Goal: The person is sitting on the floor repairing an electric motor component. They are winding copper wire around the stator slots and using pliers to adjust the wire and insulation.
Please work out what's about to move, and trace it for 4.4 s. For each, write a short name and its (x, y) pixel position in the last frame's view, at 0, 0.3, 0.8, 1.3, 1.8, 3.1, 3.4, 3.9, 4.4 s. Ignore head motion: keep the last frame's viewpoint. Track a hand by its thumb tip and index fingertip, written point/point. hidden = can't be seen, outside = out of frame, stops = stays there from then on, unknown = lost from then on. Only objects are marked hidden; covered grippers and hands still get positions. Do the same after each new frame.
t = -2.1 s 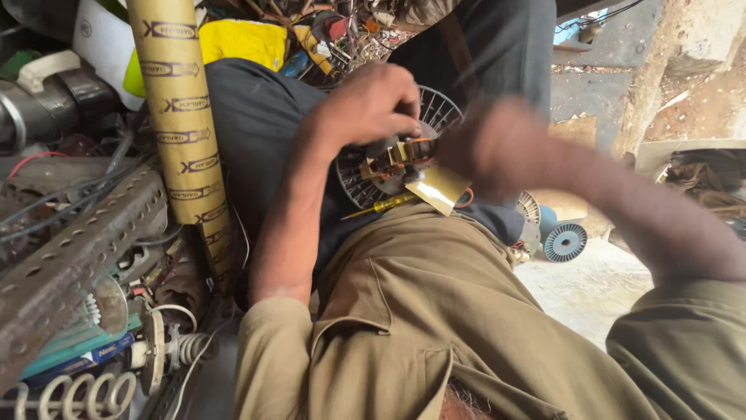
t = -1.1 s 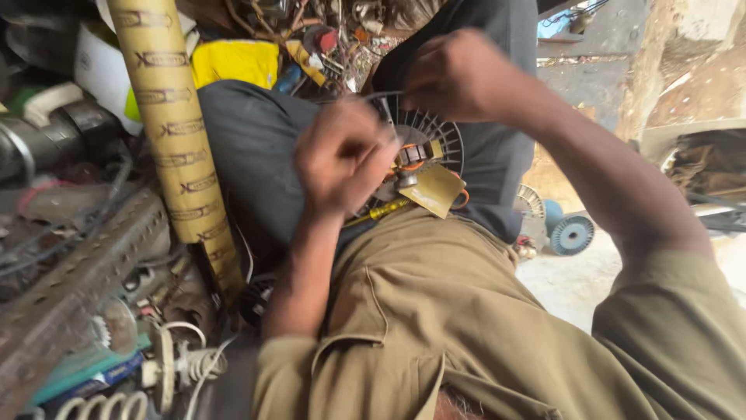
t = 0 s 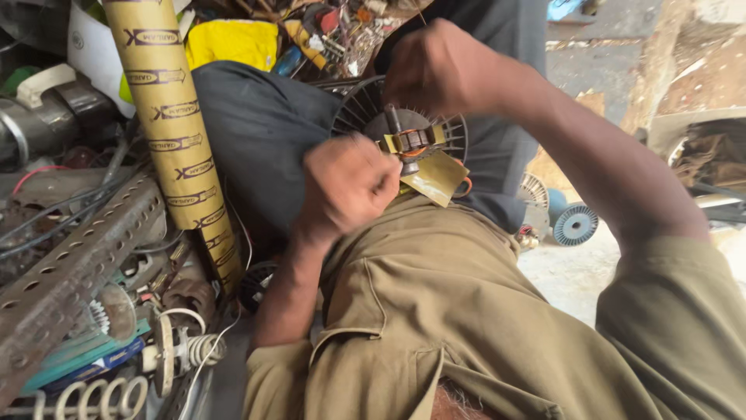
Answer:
motor stator with shaft: (410, 141) (393, 148) (392, 145) (408, 147) (409, 140) (395, 153) (390, 155) (404, 152) (408, 140)
thin copper wire: (422, 21) (444, 38) (432, 32) (421, 26) (366, 64) (425, 53) (423, 46) (421, 33) (419, 20)
left hand: (395, 171)/(390, 169) (426, 122)/(418, 110) (410, 108)/(388, 107) (396, 172)/(389, 169) (409, 154)/(400, 146) (390, 166)/(385, 168) (424, 115)/(404, 105) (397, 135)/(378, 134) (388, 179)/(383, 172)
right hand: (408, 123)/(403, 115) (453, 149)/(442, 139) (415, 88)/(419, 77) (409, 105)/(409, 96) (433, 194)/(426, 194) (428, 166)/(413, 158) (436, 101)/(433, 97) (410, 93)/(410, 84) (403, 113)/(406, 103)

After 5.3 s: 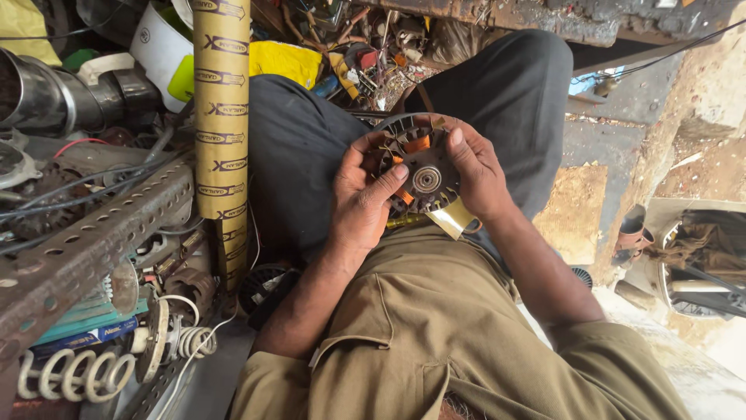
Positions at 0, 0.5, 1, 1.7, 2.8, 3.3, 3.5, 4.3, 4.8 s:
motor stator with shaft: (420, 167) (431, 155) (428, 158) (430, 143) (446, 142) (426, 147) stops
yellow insulation paper sheet: (452, 218) (452, 218) (452, 218) (452, 218) (452, 218) (451, 198) (462, 210) (437, 171) (434, 170)
orange-handled scissors: (474, 225) (474, 225) (474, 225) (474, 225) (474, 225) (474, 225) (474, 225) (450, 199) (441, 237)
left hand: (401, 166)/(387, 130) (417, 148)/(420, 112) (420, 146)/(420, 134) (396, 177)/(387, 144) (400, 164)/(396, 142) (426, 218)/(434, 207) (435, 223)/(441, 213) (406, 173)/(397, 145) (407, 165)/(398, 140)
right hand: (451, 131)/(421, 117) (467, 118)/(425, 121) (454, 125)/(420, 130) (434, 164)/(425, 131) (472, 155)/(485, 117) (473, 195)/(473, 187) (466, 218)/(471, 206) (462, 227)/(447, 213) (458, 267)/(437, 215)

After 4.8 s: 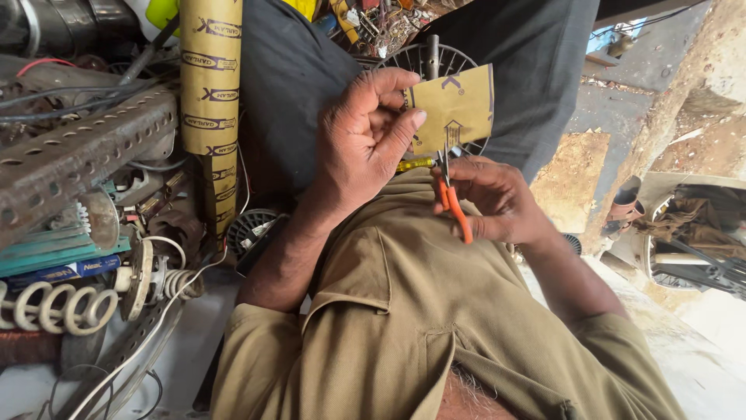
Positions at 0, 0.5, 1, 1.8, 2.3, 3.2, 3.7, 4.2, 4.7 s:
yellow insulation paper sheet: (452, 110) (456, 112) (465, 107) (474, 122) (474, 127) (449, 122) (424, 102) (426, 105) (445, 111)
orange-handled scissors: (450, 192) (442, 190) (448, 185) (449, 185) (450, 185) (444, 190) (437, 180) (425, 177) (440, 176)
yellow insulation paper strip: hidden hidden hidden (441, 151) (442, 152) (403, 116) (381, 109) (384, 111) (395, 119)
left hand: (417, 112)/(410, 80) (423, 111)/(417, 82) (426, 114)/(423, 86) (445, 135)/(444, 109) (440, 136)/(440, 116) (428, 119)/(431, 112) (413, 99)/(406, 100) (418, 100)/(409, 103) (429, 114)/(420, 114)
right hand: (462, 231)/(443, 174) (445, 226)/(430, 169) (447, 218)/(438, 167) (444, 206)/(441, 160) (447, 206)/(441, 161) (440, 211)/(433, 171) (443, 214)/(429, 163) (434, 204)/(424, 158) (439, 203)/(429, 161)

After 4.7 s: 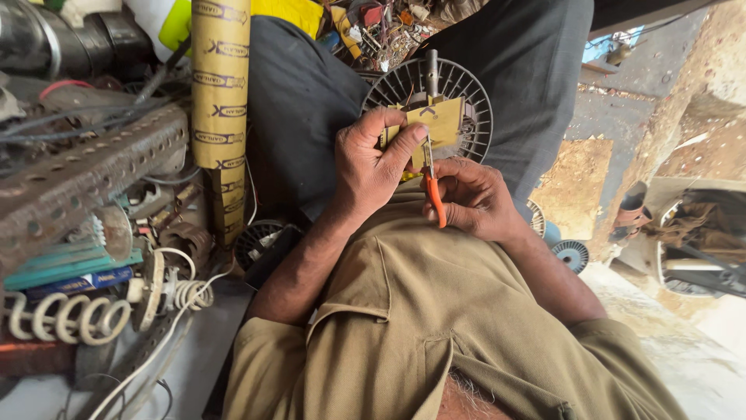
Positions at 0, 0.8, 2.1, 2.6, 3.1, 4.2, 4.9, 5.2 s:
yellow insulation paper sheet: (435, 125) (453, 141) (426, 181) (410, 176) (415, 182) (459, 191) stops
orange-handled scissors: (432, 187) (437, 196) (449, 185) (451, 183) hidden hidden hidden hidden
yellow insulation paper strip: (389, 133) hidden hidden hidden hidden (398, 175) (430, 149) (435, 151)
left hand: (422, 128)/(414, 128) (428, 139)/(427, 129) (414, 195)/(410, 187) (395, 187)/(397, 180) (398, 190)/(400, 182) (377, 177)/(380, 171) (428, 160)/(422, 141) (428, 161)/(432, 140)
right hand: (436, 214)/(425, 172) (440, 218)/(431, 176) (473, 204)/(463, 184) (475, 202)/(460, 185) (431, 196)/(436, 166) (448, 195)/(456, 169) (435, 162)/(445, 147) (430, 173)/(447, 136)

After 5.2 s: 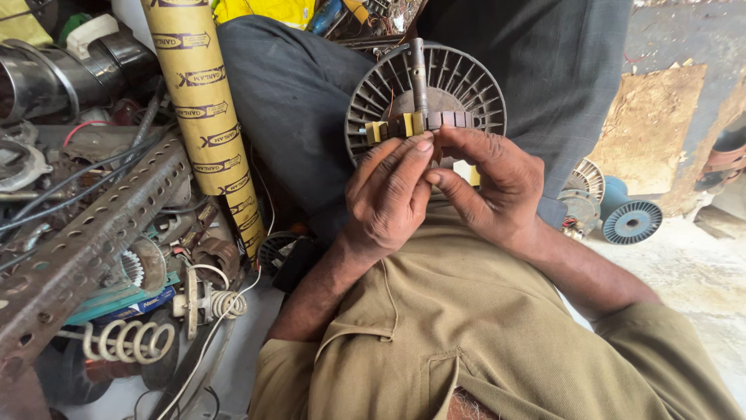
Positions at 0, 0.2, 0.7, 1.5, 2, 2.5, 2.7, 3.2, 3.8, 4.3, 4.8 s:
motor stator with shaft: (421, 124) (421, 124) (421, 124) (464, 120) (485, 119) (483, 116) (481, 119) (478, 113) (440, 132) (441, 142) (459, 129)
yellow insulation paper strip: (434, 149) (434, 146) (430, 142) (451, 120) hidden hidden hidden hidden (446, 129) (455, 141) (460, 130)
left hand: (429, 160)/(424, 143) (424, 153)/(421, 139) (421, 153)/(418, 151) (443, 120)/(469, 93) (470, 133)/(462, 120) (462, 131)/(447, 125) (463, 133)/(448, 127) (462, 134)/(455, 135) (450, 141)/(428, 82) (457, 154)/(439, 95) (457, 139)/(457, 131)
right hand: (432, 173)/(445, 131) (435, 165)/(447, 132) (436, 153)/(451, 121) (450, 147)/(462, 84) (461, 147)/(471, 81) (459, 144)/(470, 81) (456, 144)/(464, 81) (462, 140)/(464, 86) (450, 152)/(457, 117) (456, 171)/(462, 132) (469, 143)/(479, 115)

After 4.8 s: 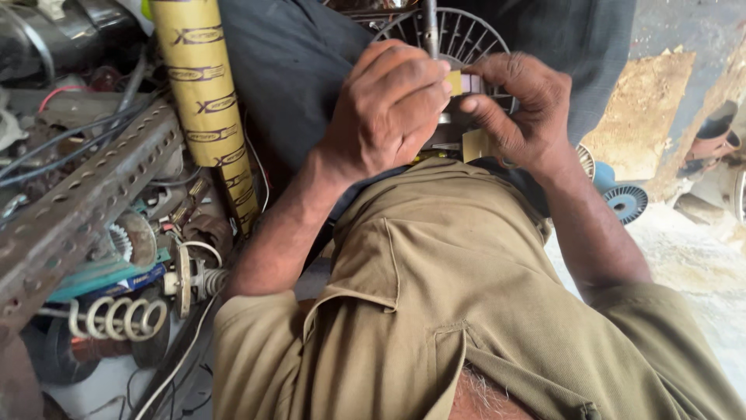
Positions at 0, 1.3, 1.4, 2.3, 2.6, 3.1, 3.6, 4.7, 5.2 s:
motor stator with shaft: (452, 85) (428, 81) (428, 81) (428, 81) (428, 81) (428, 81) (445, 85) hidden (437, 86)
yellow insulation paper strip: (453, 83) (421, 73) (421, 73) (421, 73) (421, 73) (421, 73) (429, 78) hidden hidden
yellow insulation paper strip: hidden (448, 124) (447, 114) (465, 96) (468, 97) (473, 76) (470, 79) hidden (468, 82)
left hand: (449, 95)/(450, 86) (426, 130)/(425, 118) (426, 121)/(423, 106) (450, 117)/(456, 93) (450, 108)/(460, 87) (453, 94)/(461, 56) (458, 95)/(465, 2) (468, 119)/(463, 116) (474, 82)/outside
right hand: (462, 102)/(473, 72) (473, 133)/(466, 123) (468, 124)/(469, 117) (472, 117)/(462, 107) (459, 125)/(461, 97) (461, 102)/(487, 68) (458, 109)/(482, 48) (468, 116)/(475, 58) (460, 114)/(481, 61)

